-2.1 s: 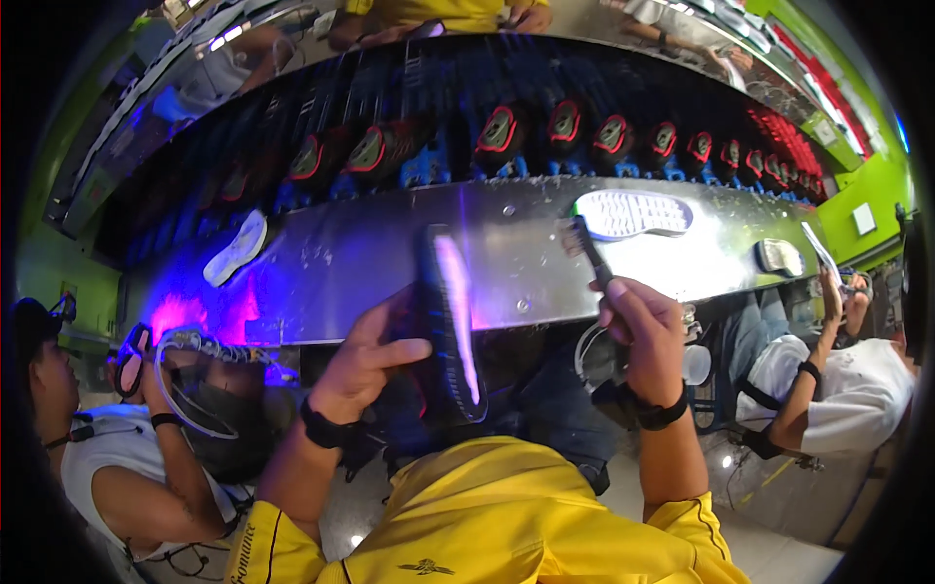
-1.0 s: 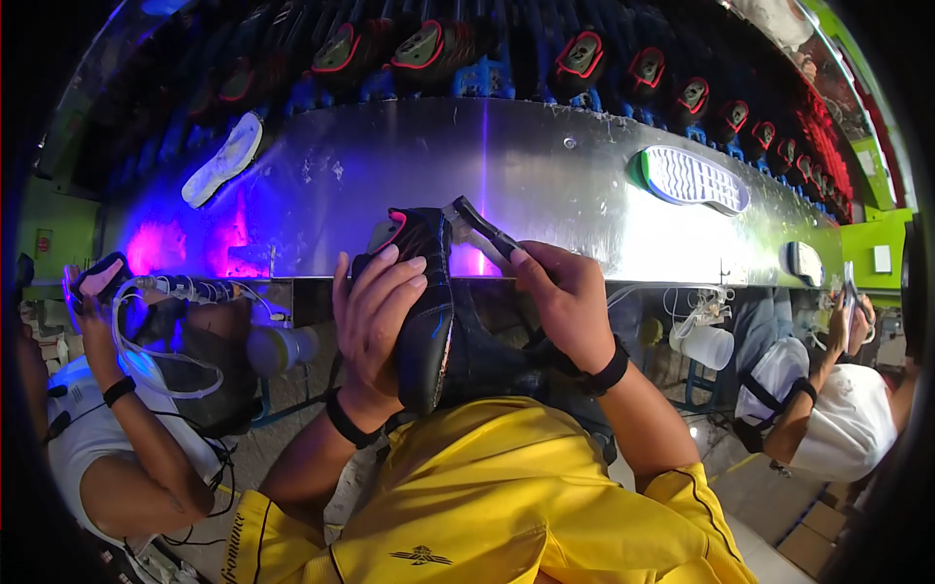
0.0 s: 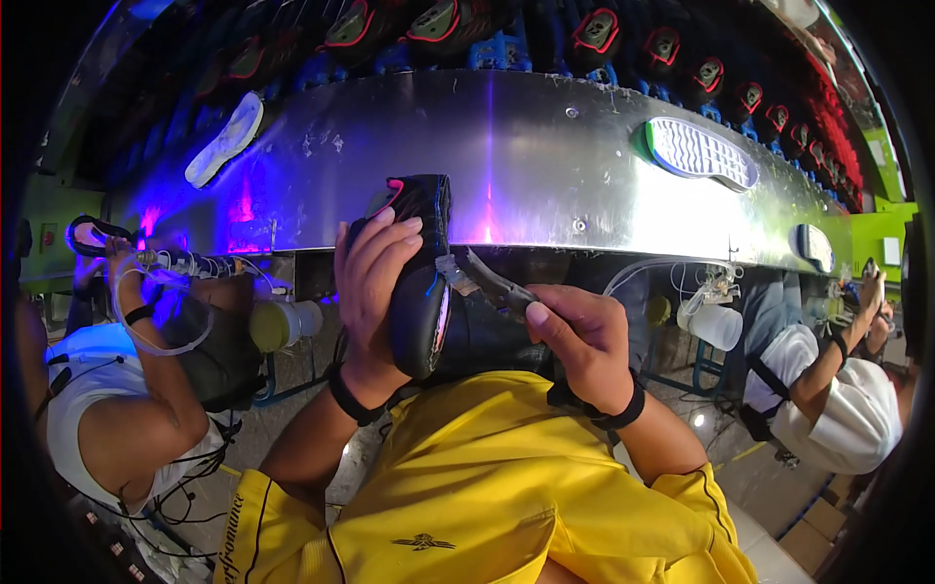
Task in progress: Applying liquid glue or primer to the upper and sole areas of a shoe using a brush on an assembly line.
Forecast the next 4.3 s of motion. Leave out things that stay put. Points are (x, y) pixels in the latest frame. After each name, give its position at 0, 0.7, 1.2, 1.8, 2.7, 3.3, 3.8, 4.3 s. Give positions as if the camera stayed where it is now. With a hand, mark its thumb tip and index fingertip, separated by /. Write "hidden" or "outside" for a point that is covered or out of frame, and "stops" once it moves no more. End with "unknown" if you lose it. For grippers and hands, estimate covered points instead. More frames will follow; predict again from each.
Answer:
black-handled glue brush: (489, 282) (575, 258) (530, 168) (487, 184) (539, 184) (558, 249) (595, 204) (613, 173)
black shoe upper with red trim: (418, 274) (484, 221) (448, 153) (412, 112) (456, 233) (443, 190) (469, 181) (494, 185)
left hand: (442, 288)/(415, 240) (471, 230)/(462, 156) (442, 186)/(434, 113) (414, 187)/(384, 89) (464, 267)/(426, 146) (432, 185)/(413, 110) (428, 127)/(444, 126) (423, 152)/(474, 188)
right hand: (526, 310)/(519, 303) (608, 304)/(606, 274) (564, 203)/(557, 171) (517, 214)/(520, 195) (582, 220)/(584, 197) (600, 276)/(593, 257) (658, 242)/(654, 208) (680, 207)/(680, 168)

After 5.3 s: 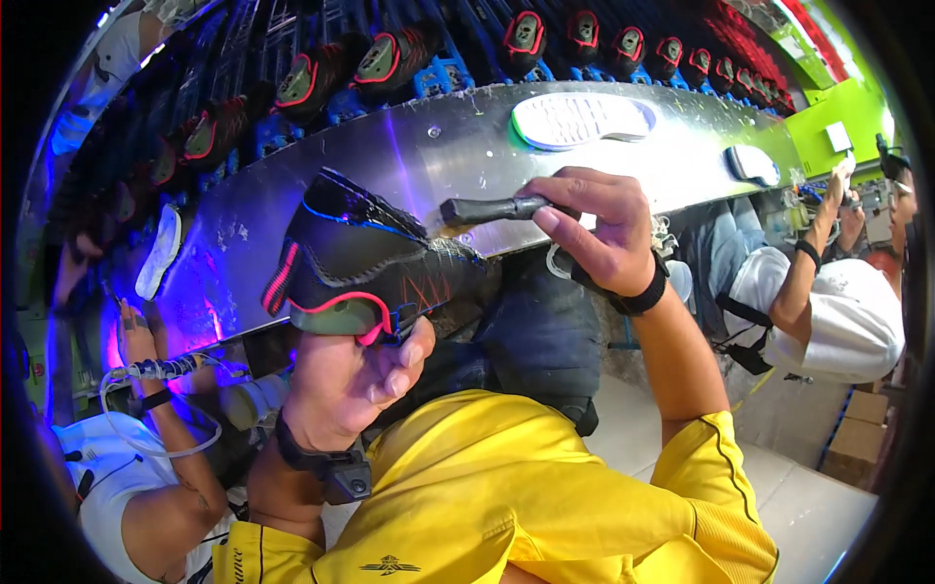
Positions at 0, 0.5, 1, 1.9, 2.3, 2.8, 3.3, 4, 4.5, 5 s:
black-handled glue brush: (494, 212) (485, 212) (600, 179) (592, 173) (562, 191) (556, 191) (432, 220) (346, 253) (343, 299) (351, 325)
black shoe upper with red trim: (365, 255) (434, 219) (477, 28) (391, 53) stops
black shoe upper with red trim: (390, 60) (390, 60) (352, 68) (281, 91) (345, 228) (387, 323) (251, 226) (310, 331) (307, 335) (307, 324)
left hand: (360, 268)/(413, 317) (333, 216)/(403, 200) (488, 25)/outside (295, 99)/(294, 60) (320, 271)/(320, 202) (366, 354)/(365, 280) (280, 276)/(225, 207) (324, 350)/(266, 316) (318, 347)/(261, 317) (316, 333)/(259, 295)
right hand: (537, 219)/(527, 193) (532, 242)/(531, 215) (614, 210)/(609, 197) (605, 222)/(595, 207) (582, 237)/(568, 220) (577, 242)/(565, 221) (460, 259)/(465, 237) (373, 271)/(379, 264) (373, 313)/(375, 306) (382, 348)/(382, 330)

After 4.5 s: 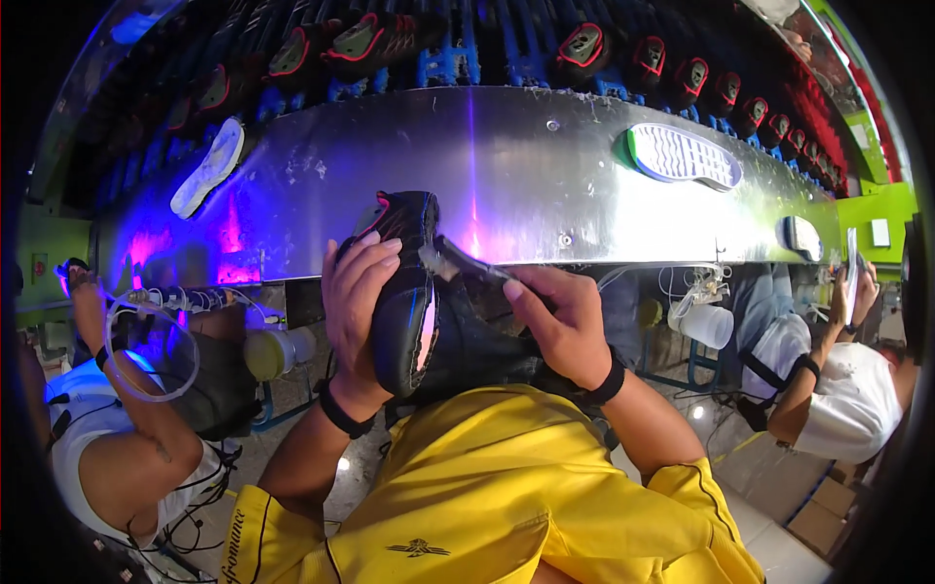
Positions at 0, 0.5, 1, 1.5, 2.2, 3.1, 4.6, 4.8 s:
black-handled glue brush: (470, 264) (491, 293) (540, 297) (548, 225) (536, 233) (456, 193) (476, 238) (480, 252)
black shoe upper with red trim: (405, 292) (414, 285) (458, 253) (455, 234) (448, 208) (382, 141) (376, 228) (371, 220)
left hand: (431, 308)/(390, 258) (439, 293)/(404, 233) (451, 260)/(436, 186) (439, 252)/(434, 172) (433, 238)/(427, 156) (388, 197)/(379, 118) (368, 233)/(364, 153) (360, 220)/(358, 147)
right hand: (506, 287)/(500, 280) (525, 325)/(520, 307) (567, 339)/(562, 314) (580, 273)/(567, 256) (584, 282)/(586, 245) (481, 225)/(483, 198) (521, 268)/(520, 249) (525, 280)/(522, 257)

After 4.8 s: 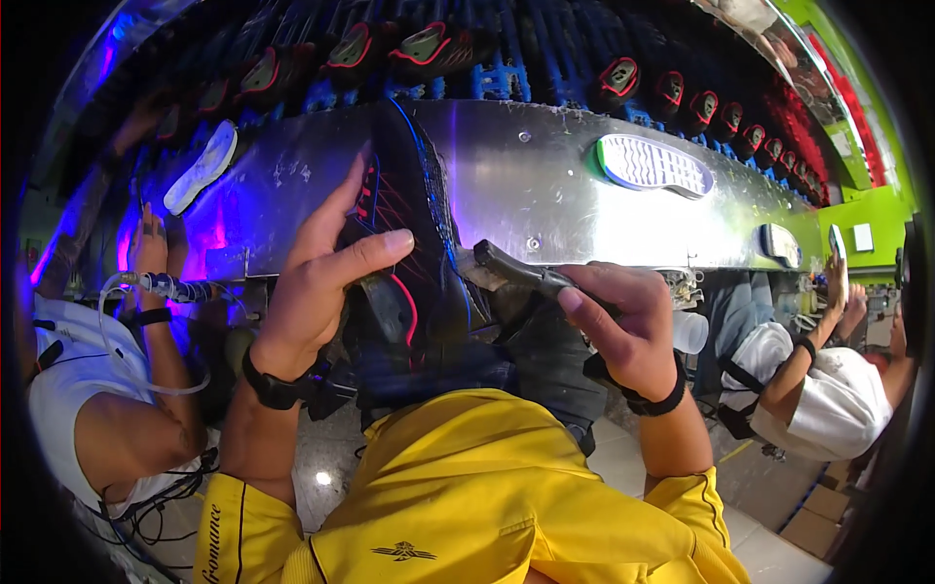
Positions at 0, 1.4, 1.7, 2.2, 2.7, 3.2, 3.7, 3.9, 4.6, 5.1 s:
black-handled glue brush: (516, 272) (544, 190) (550, 212) (549, 192) (655, 199) (653, 214) (617, 197) (589, 200) (419, 213) (403, 266)
black shoe upper with red trim: (413, 238) (419, 228) (427, 239) (450, 260) (575, 59) (463, 47) stops
black shoe upper with red trim: (435, 50) (435, 50) (435, 50) (435, 50) (392, 56) (362, 62) (342, 67) (332, 92) (320, 280) (315, 280)
left hand: (400, 237)/(385, 155) (394, 236)/(445, 263) (405, 245)/(459, 282) (398, 230)/(454, 238) (558, 71)/(552, 29) (507, 24)/(504, 4) (327, 36)/(340, 35) (345, 78)/(349, 59) (364, 300)/(333, 255) (359, 299)/(325, 260)
right hand: (561, 300)/(556, 277) (602, 216)/(599, 173) (594, 233)/(591, 199) (579, 218)/(578, 213) (663, 234)/(660, 223) (662, 244)/(653, 236) (637, 230)/(621, 225) (611, 240)/(597, 234) (442, 234)/(441, 235) (428, 286)/(420, 283)

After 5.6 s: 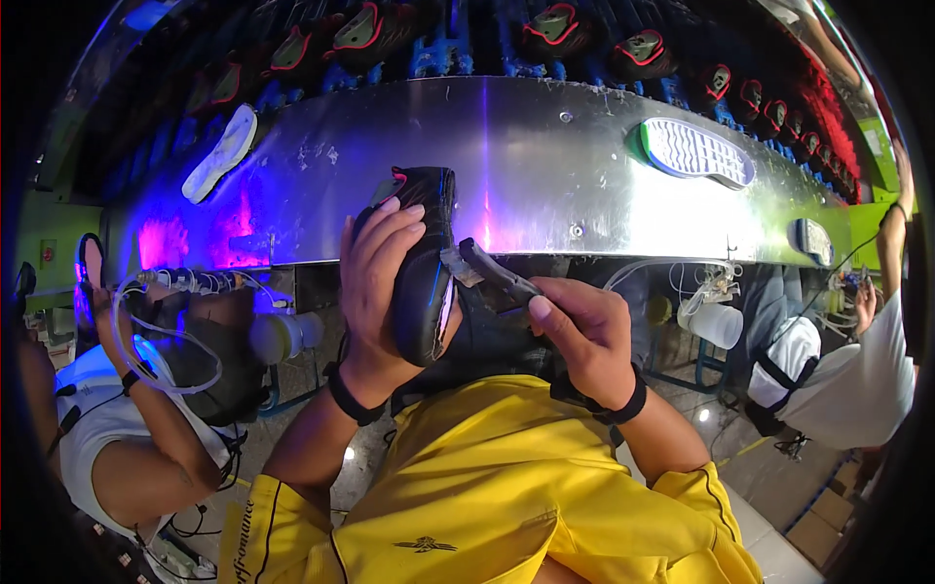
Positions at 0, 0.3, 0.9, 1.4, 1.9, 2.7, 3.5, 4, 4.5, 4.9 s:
black-handled glue brush: (494, 274) (522, 295) (559, 201) (504, 167) (524, 184) (568, 218) (629, 217) (646, 177) (635, 191) (632, 201)
black shoe upper with red trim: (424, 266) (444, 251) (473, 178) (428, 116) (413, 154) (468, 229) (493, 202) (494, 195) (503, 209) (497, 224)
left hand: (442, 286)/(415, 226) (467, 271)/(441, 192) (464, 214)/(450, 118) (440, 175)/(421, 94) (423, 188)/(375, 93) (480, 255)/(431, 140) (451, 143)/(469, 160) (446, 186)/(506, 220) (472, 214)/(531, 255) (464, 208)/(532, 241)
right hand: (526, 302)/(519, 294) (552, 328)/(543, 308) (607, 242)/(603, 207) (532, 196)/(530, 170) (548, 219)/(545, 208) (609, 255)/(604, 236) (684, 255)/(682, 221) (699, 210)/(697, 176) (675, 217)/(670, 185) (664, 230)/(658, 204)

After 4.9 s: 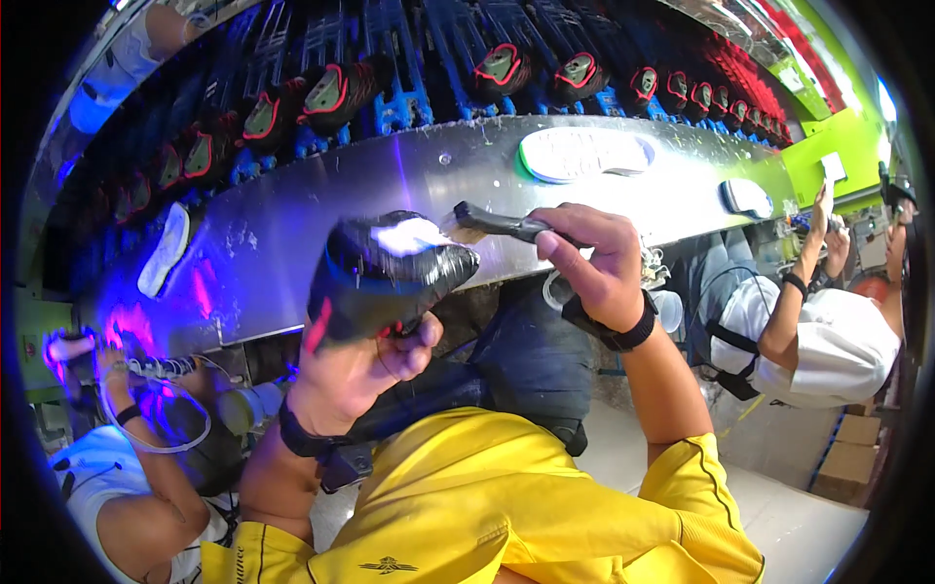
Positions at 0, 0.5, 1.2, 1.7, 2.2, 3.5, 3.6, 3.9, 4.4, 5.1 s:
black-handled glue brush: (500, 225) (521, 196) (575, 194) (585, 194) (552, 215) (358, 267) (353, 268) (346, 284) (341, 305) (369, 357)
black shoe upper with red trim: (383, 277) (413, 184) (437, 70) stops
black shoe upper with red trim: (267, 117) (267, 117) (263, 123) (261, 128) (377, 306) (281, 356) (282, 357) (283, 358) (278, 359) (279, 344)
left hand: (350, 271)/(416, 286) (384, 172)/(407, 135) (352, 39)/(360, 15) (259, 123)/(251, 97) (362, 350)/(366, 283) (316, 364)/(271, 333) (317, 364)/(273, 335) (320, 367)/(278, 343) (313, 365)/(273, 345) (320, 340)/(270, 293)
right hand: (537, 243)/(530, 219) (547, 230)/(547, 213) (595, 226)/(588, 219) (608, 231)/(592, 226) (575, 251)/(559, 248) (384, 284)/(390, 289) (380, 284)/(387, 288) (373, 301)/(379, 300) (371, 322)/(375, 312) (396, 381)/(388, 360)

